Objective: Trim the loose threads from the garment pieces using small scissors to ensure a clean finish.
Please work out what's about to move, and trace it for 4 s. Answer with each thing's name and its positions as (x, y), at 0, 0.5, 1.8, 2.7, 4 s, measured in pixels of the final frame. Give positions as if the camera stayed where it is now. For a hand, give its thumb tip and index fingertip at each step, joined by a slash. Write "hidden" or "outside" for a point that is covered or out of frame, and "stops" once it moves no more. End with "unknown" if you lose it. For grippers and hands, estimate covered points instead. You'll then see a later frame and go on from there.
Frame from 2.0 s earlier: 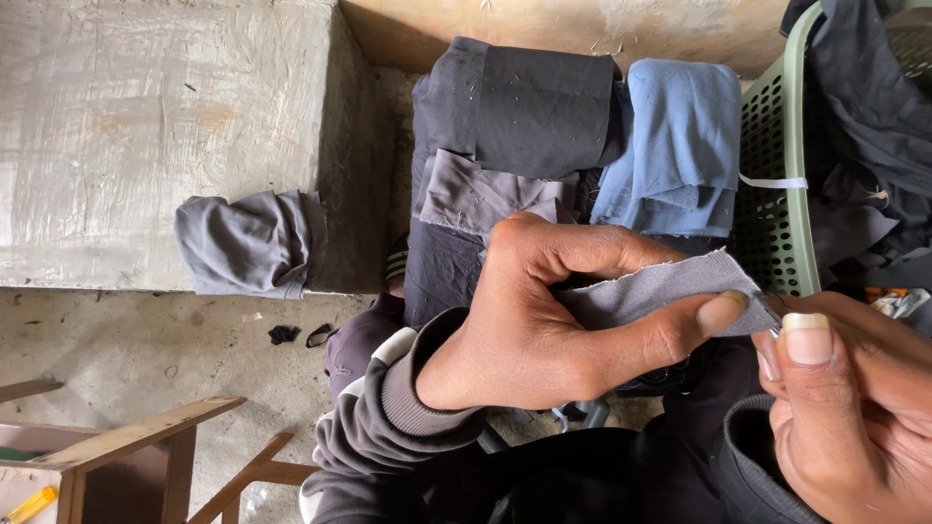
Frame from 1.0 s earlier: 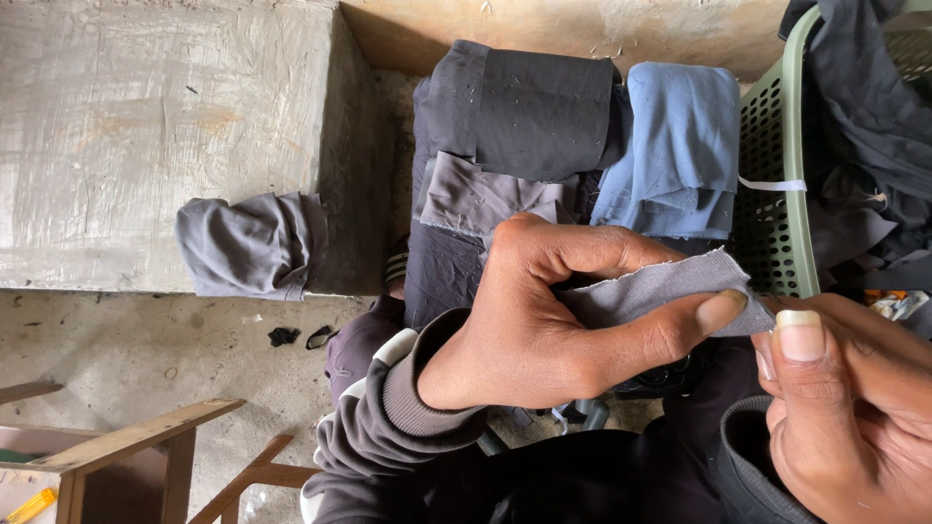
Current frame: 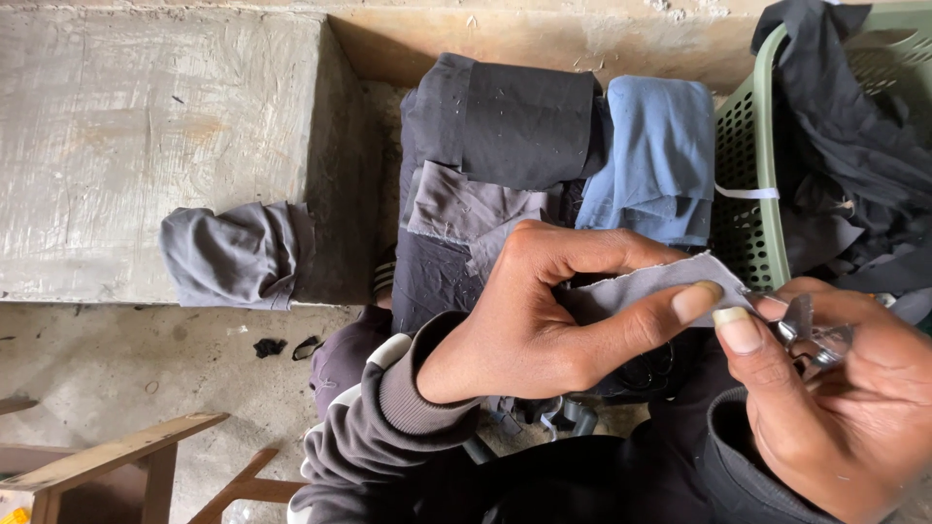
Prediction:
grey fabric strip: (655, 288) (647, 276) (672, 265) (654, 282) (661, 277)
small metal thread snips: (810, 335) (798, 286) (849, 274) (836, 307) (765, 313)
left hand: (698, 304)/(716, 283) (686, 284)/(658, 180) (693, 299)/(702, 254) (709, 309)/(724, 250) (711, 310)/(710, 232)
right hand: (732, 316)/(764, 338) (711, 265)/(734, 272) (773, 249)/(769, 297) (717, 292)/(756, 280) (796, 317)/(726, 296)

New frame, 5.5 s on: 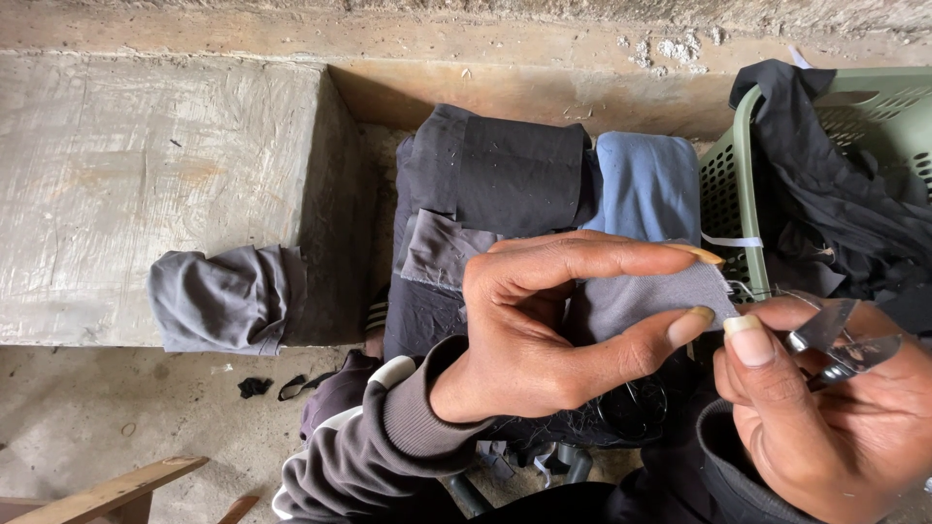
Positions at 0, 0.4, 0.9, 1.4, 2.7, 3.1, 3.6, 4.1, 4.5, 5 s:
small metal thread snips: (830, 346) (827, 353) (749, 335) (735, 328) (732, 325) (728, 324) (729, 321) stops
right hand: (743, 325)/(746, 327) (737, 327)/(734, 377) (790, 344)/(736, 342) (764, 326)/(722, 377) (756, 318)/(741, 396) (753, 319)/(763, 408) (754, 319)/(759, 409) (757, 318)/(763, 413) (756, 315)/(749, 407) (760, 312)/(713, 369)

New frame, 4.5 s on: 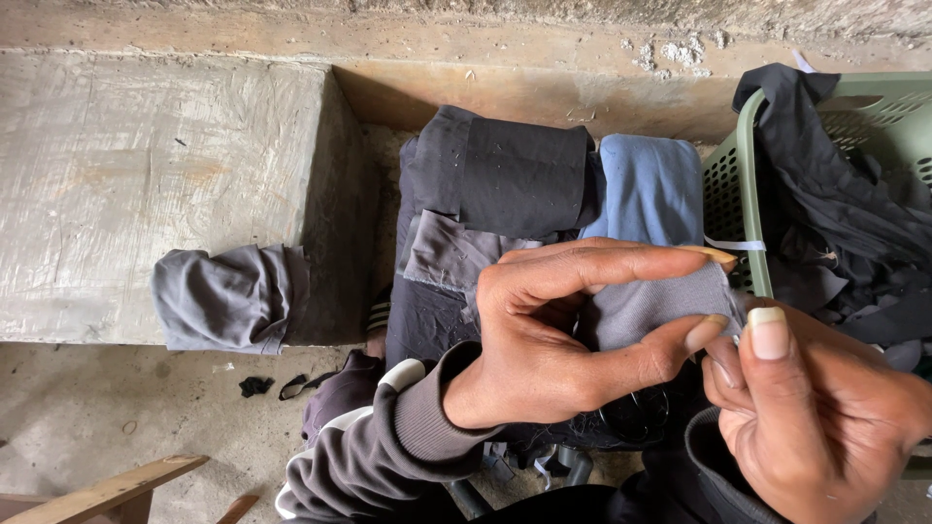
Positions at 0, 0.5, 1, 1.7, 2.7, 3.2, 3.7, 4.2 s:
small metal thread snips: (737, 320) (740, 322) (844, 320) (828, 335) (739, 322) (738, 306) stops
left hand: (708, 329)/(691, 260) (708, 327)/(700, 258) (713, 342)/(717, 268) (713, 348)/(716, 266) (712, 338)/(709, 260) stops
right hand: (762, 317)/(754, 409) (765, 314)/(718, 371) (755, 296)/(757, 317) (722, 322)/(722, 312) (767, 304)/(745, 405) (761, 299)/(763, 403) (761, 299)/(775, 405) (763, 297)/(756, 402)

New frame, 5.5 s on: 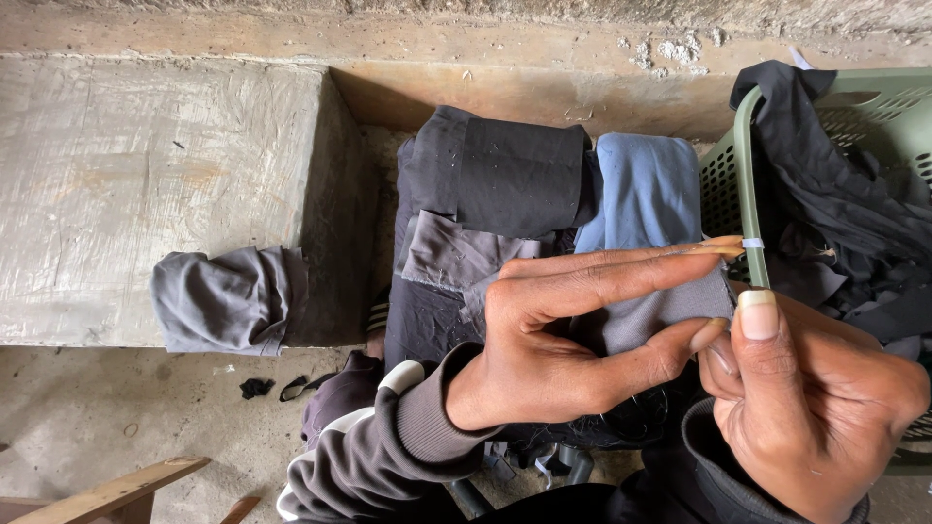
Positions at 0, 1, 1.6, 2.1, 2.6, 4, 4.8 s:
grey fabric strip: (661, 306) (667, 318) (675, 319) (671, 320) (664, 314) (665, 329) (662, 325)
small metal thread snips: (731, 298) (829, 324) (856, 297) (837, 302) (849, 290) (808, 305) (735, 295)
left hand: (709, 336)/(706, 259) (711, 345)/(722, 268) (717, 355)/(731, 266) (712, 360)/(733, 236) (710, 348)/(704, 199) (692, 305)/(692, 280) (693, 313)/(690, 261)
right hand: (756, 294)/(761, 401) (735, 298)/(735, 321) (789, 302)/(765, 273) (745, 277)/(736, 283) (769, 276)/(756, 275) (885, 279)/(758, 239) (758, 293)/(734, 375)

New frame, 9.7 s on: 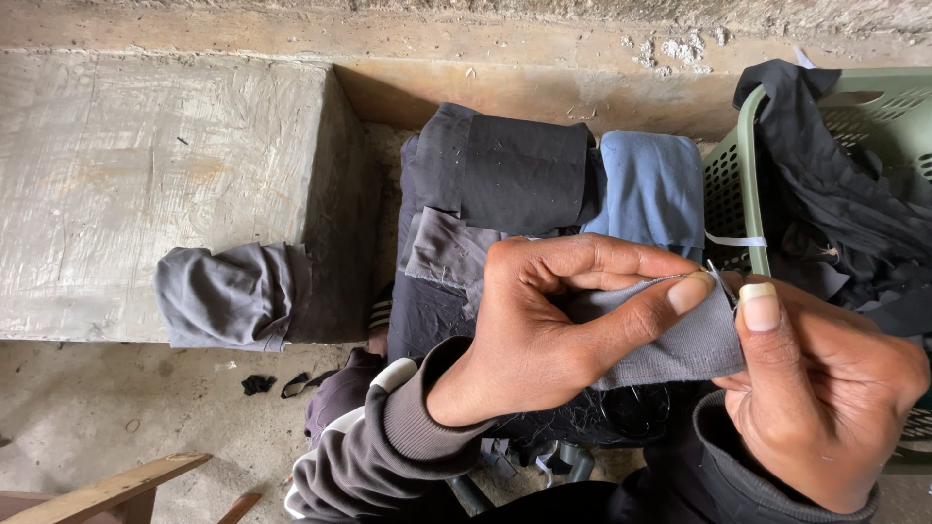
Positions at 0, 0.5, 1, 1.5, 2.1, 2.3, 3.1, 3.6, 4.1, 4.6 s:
grey fabric strip: (664, 335) (665, 337) (645, 296) (605, 306) (582, 311) (600, 305) (702, 161) (613, 164) (520, 369) (530, 401)
small metal thread snips: (724, 288) (722, 288) (640, 288) (610, 288) (651, 341) (651, 341) (651, 341) (651, 341) (651, 341) hidden
left hand: (693, 299)/(697, 276) (691, 296)/(697, 279) (665, 267)/(673, 237) (623, 265)/(628, 246) (622, 331)/(613, 270) (618, 379)/(582, 335) (544, 399)/(533, 387) (505, 362)/(496, 353) (419, 346)/(446, 358) (469, 389)/(485, 380)
right hand: (758, 285)/(740, 377) (759, 284)/(730, 376) (716, 257)/(685, 250) (615, 284)/(627, 299) (638, 296)/(640, 290) (670, 272)/(671, 262) outside outside (653, 225)/(649, 201) (616, 387)/(603, 375)

